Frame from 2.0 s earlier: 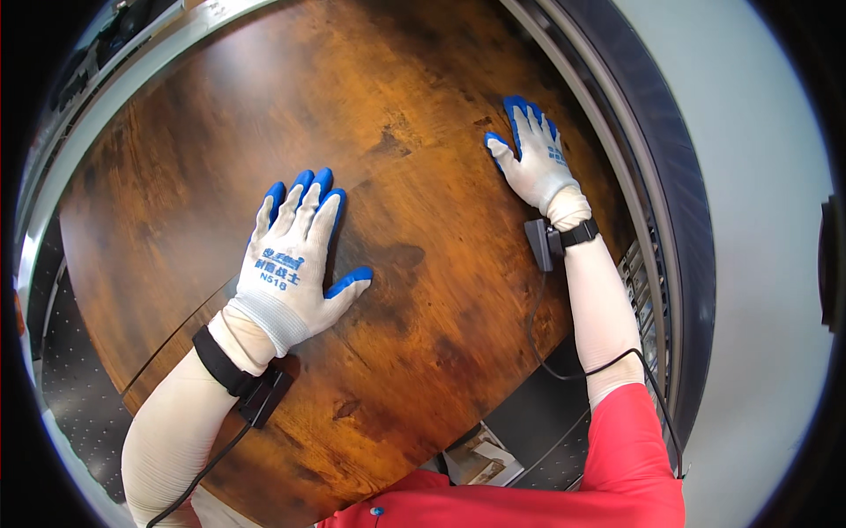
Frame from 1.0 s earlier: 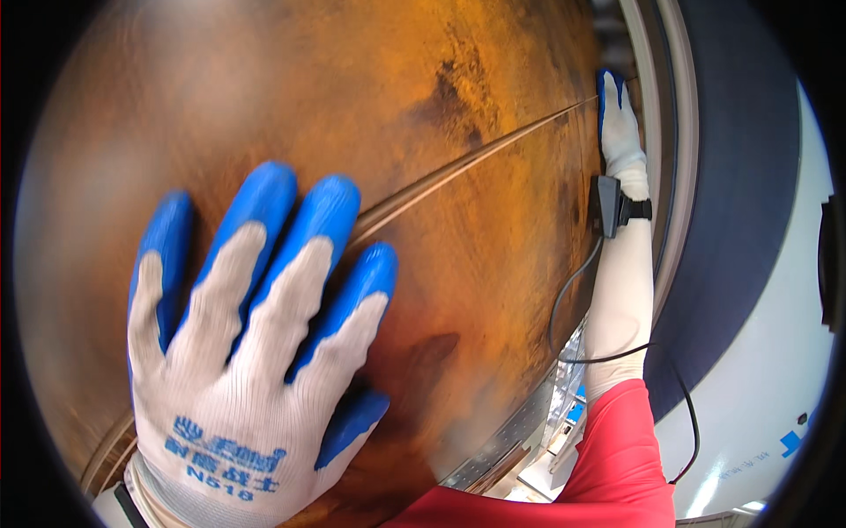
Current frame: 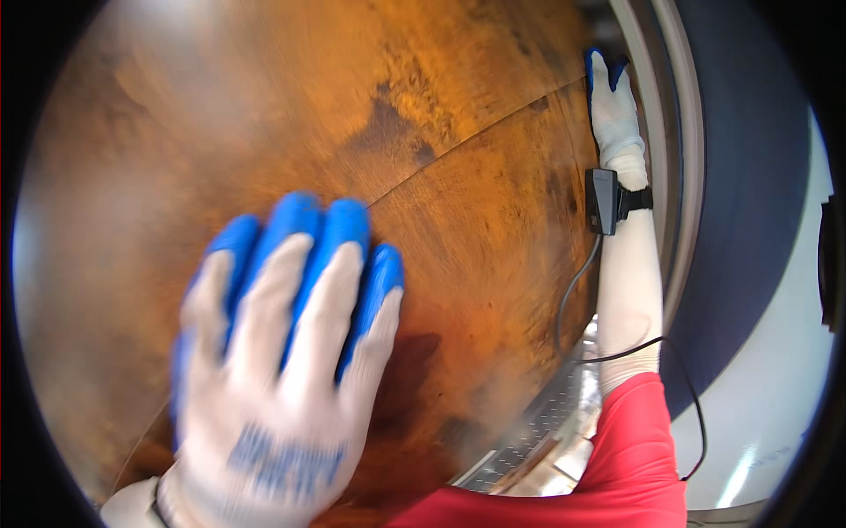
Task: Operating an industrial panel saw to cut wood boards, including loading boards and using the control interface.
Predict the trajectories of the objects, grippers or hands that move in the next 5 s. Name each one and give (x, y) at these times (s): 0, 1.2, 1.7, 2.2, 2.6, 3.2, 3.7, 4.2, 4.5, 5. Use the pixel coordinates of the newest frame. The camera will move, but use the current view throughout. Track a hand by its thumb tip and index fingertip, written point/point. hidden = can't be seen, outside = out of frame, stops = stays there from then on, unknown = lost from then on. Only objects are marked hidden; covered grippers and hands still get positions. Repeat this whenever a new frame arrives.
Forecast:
stack of brown wood-grain boards: (449, 264) (298, 240) (198, 394) (164, 451) (201, 452) (273, 446) (198, 454) (192, 460) (190, 465) (189, 456)
right hand: (596, 54)/(617, 65) (501, 65)/(534, 36) (333, 103)/(365, 17) (163, 258)/(111, 147) (165, 269)/(125, 150) unknown

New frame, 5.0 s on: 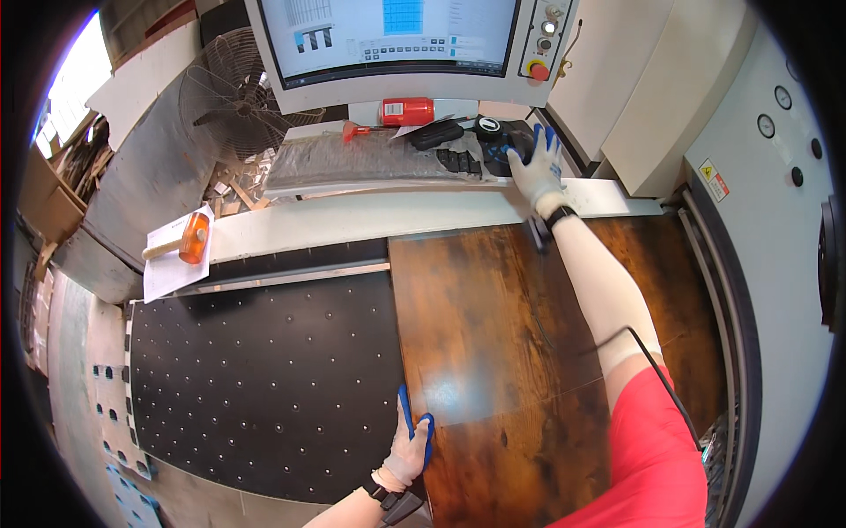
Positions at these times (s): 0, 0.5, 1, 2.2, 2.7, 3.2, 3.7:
stack of brown wood-grain boards: (549, 416) (498, 434) (508, 431) (510, 435) (567, 420) (579, 377) (635, 410)
left hand: (426, 419)/(406, 389) (439, 415)/(407, 387) (446, 417)/(411, 388) (438, 409)/(409, 369) (402, 387)/(394, 353) (402, 480)/(422, 469) (371, 490)/(359, 472)
right hand: (512, 155)/(542, 127) (614, 351)/(636, 311) (627, 319)/(646, 291) (602, 335)/(623, 310) outside/(637, 516) (620, 515)/(630, 504) (706, 408)/(703, 403)

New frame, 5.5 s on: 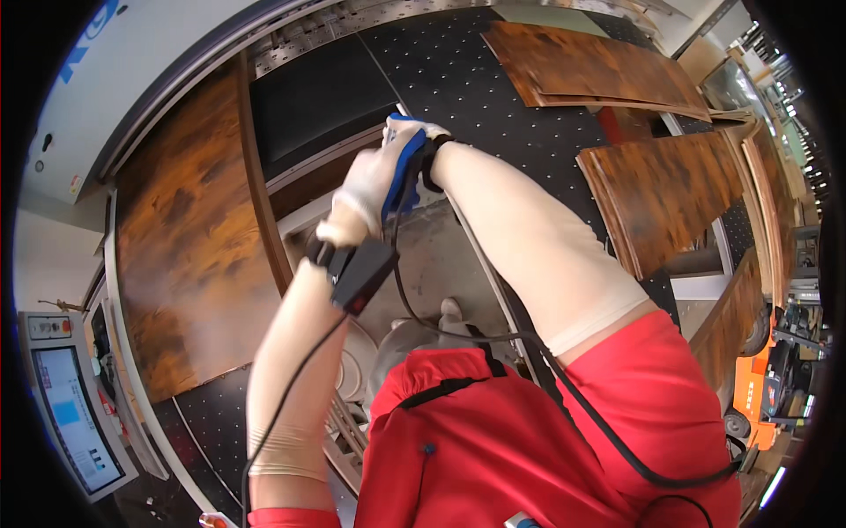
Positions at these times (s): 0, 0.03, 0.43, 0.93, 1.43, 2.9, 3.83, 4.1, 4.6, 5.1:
stack of brown wood-grain boards: (198, 238) (198, 238) (198, 238) (198, 238) (198, 238) (220, 163) (206, 161) (206, 162) (208, 173) (194, 222)
left hand: (422, 158)/(427, 137) (431, 150)/(436, 121) (475, 210)/(459, 174) (478, 228)/(442, 170) (273, 384)/(306, 374) unknown
right hand: (385, 170)/(396, 167) (385, 168)/(395, 167) (547, 33)/(497, 6) (509, 38)/(453, 14) (345, 126)/(345, 116) (242, 87)/(255, 79) (237, 84)/(252, 76) (235, 86)/(250, 78) (263, 75)/(264, 73) (273, 56)/(267, 62)

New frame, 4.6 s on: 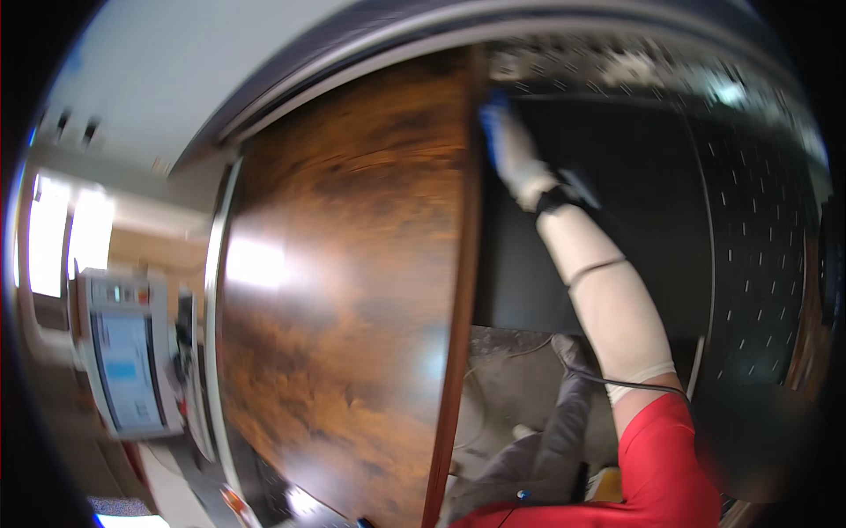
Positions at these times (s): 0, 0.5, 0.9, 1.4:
stack of brown wood-grain boards: (357, 277) (339, 349) (323, 396) (305, 411)
right hand: (493, 107)/(492, 95) (514, 73)/(498, 75) (463, 357)/(455, 341) (441, 464)/(440, 435)

